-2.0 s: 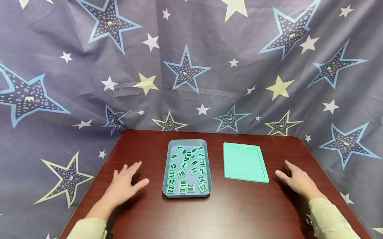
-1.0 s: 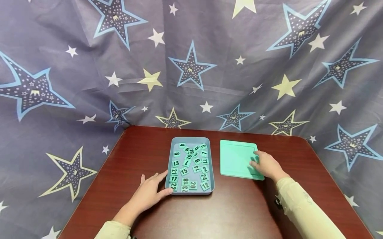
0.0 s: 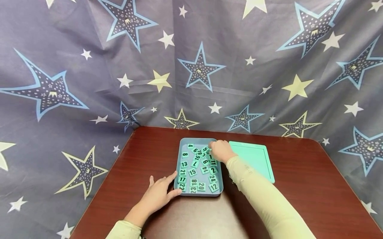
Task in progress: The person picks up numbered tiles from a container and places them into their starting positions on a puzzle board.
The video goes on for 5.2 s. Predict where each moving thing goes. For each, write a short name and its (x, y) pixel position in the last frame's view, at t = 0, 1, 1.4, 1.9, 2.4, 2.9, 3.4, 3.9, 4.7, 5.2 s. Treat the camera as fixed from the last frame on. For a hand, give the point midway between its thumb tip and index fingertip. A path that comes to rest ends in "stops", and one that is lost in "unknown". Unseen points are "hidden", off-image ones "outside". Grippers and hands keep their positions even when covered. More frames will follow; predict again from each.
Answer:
green number 1 tile: (212, 157) (211, 156) (210, 156) (231, 144) (234, 147) (234, 147) (231, 151) (231, 151) hidden hidden
right hand: (204, 150) (203, 152) (204, 155) (224, 144) (230, 145) (230, 146) (226, 151) (226, 150) (219, 143) (204, 149)

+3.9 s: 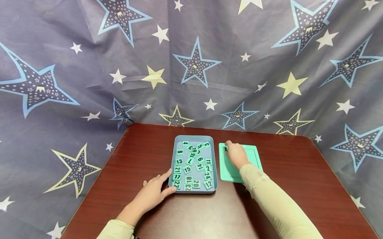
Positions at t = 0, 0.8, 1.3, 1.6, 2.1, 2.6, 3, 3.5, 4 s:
green number 2 tile: (208, 169) (208, 169) (208, 169) (208, 169) (207, 168) (207, 167) (209, 159) (241, 148) (233, 151)
right hand: (221, 147) (214, 141) (199, 147) (202, 161) (198, 161) (199, 166) (201, 156) (235, 144) (227, 148)

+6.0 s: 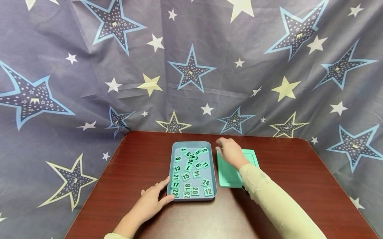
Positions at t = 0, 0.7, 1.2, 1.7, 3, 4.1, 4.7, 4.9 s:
green number 3 tile: (205, 151) (203, 151) (202, 155) (203, 157) (204, 155) (236, 155) stops
right hand: (212, 145) (198, 150) (195, 158) (196, 157) (200, 149) (232, 151) stops

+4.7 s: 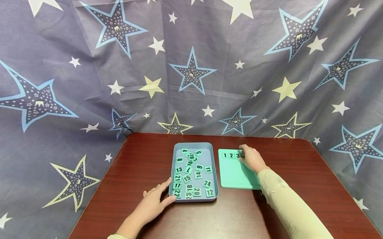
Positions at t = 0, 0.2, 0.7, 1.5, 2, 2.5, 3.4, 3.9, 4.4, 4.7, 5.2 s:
green number 4 tile: (184, 151) (184, 151) (184, 151) (184, 150) (187, 154) (203, 148) (245, 156) stops
right hand: (234, 152) (234, 152) (229, 147) (175, 155) (183, 159) (200, 146) (239, 153) (240, 152) (216, 147) (193, 151) (196, 154)

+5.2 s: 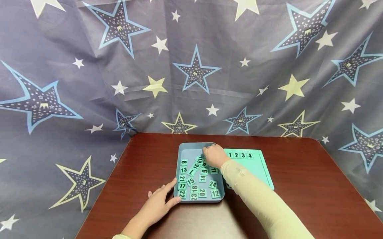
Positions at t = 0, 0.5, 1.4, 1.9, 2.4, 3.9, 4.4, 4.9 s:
green number 5 tile: (205, 157) (208, 161) (253, 147) (259, 156) (257, 156) hidden (257, 156) (257, 156)
right hand: (200, 154) (201, 157) (246, 144) (253, 152) (251, 153) (235, 151) (197, 168) (196, 170)

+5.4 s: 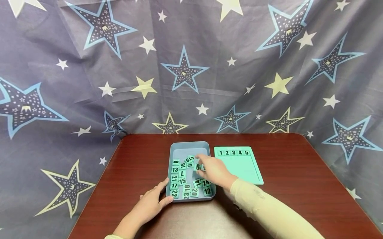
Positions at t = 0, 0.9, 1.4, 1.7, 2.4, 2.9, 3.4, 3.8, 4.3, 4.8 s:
green number 6 tile: (199, 167) (224, 161) (222, 158) stops
green number 7 tile: (182, 174) (182, 174) (182, 174) (182, 174) (182, 174) (182, 173) (194, 172) (195, 175) (195, 175) (200, 171)
right hand: (192, 163) (219, 158) (219, 156) (219, 156) (185, 164) (175, 170) (185, 169) (188, 170) (188, 172) (193, 166)

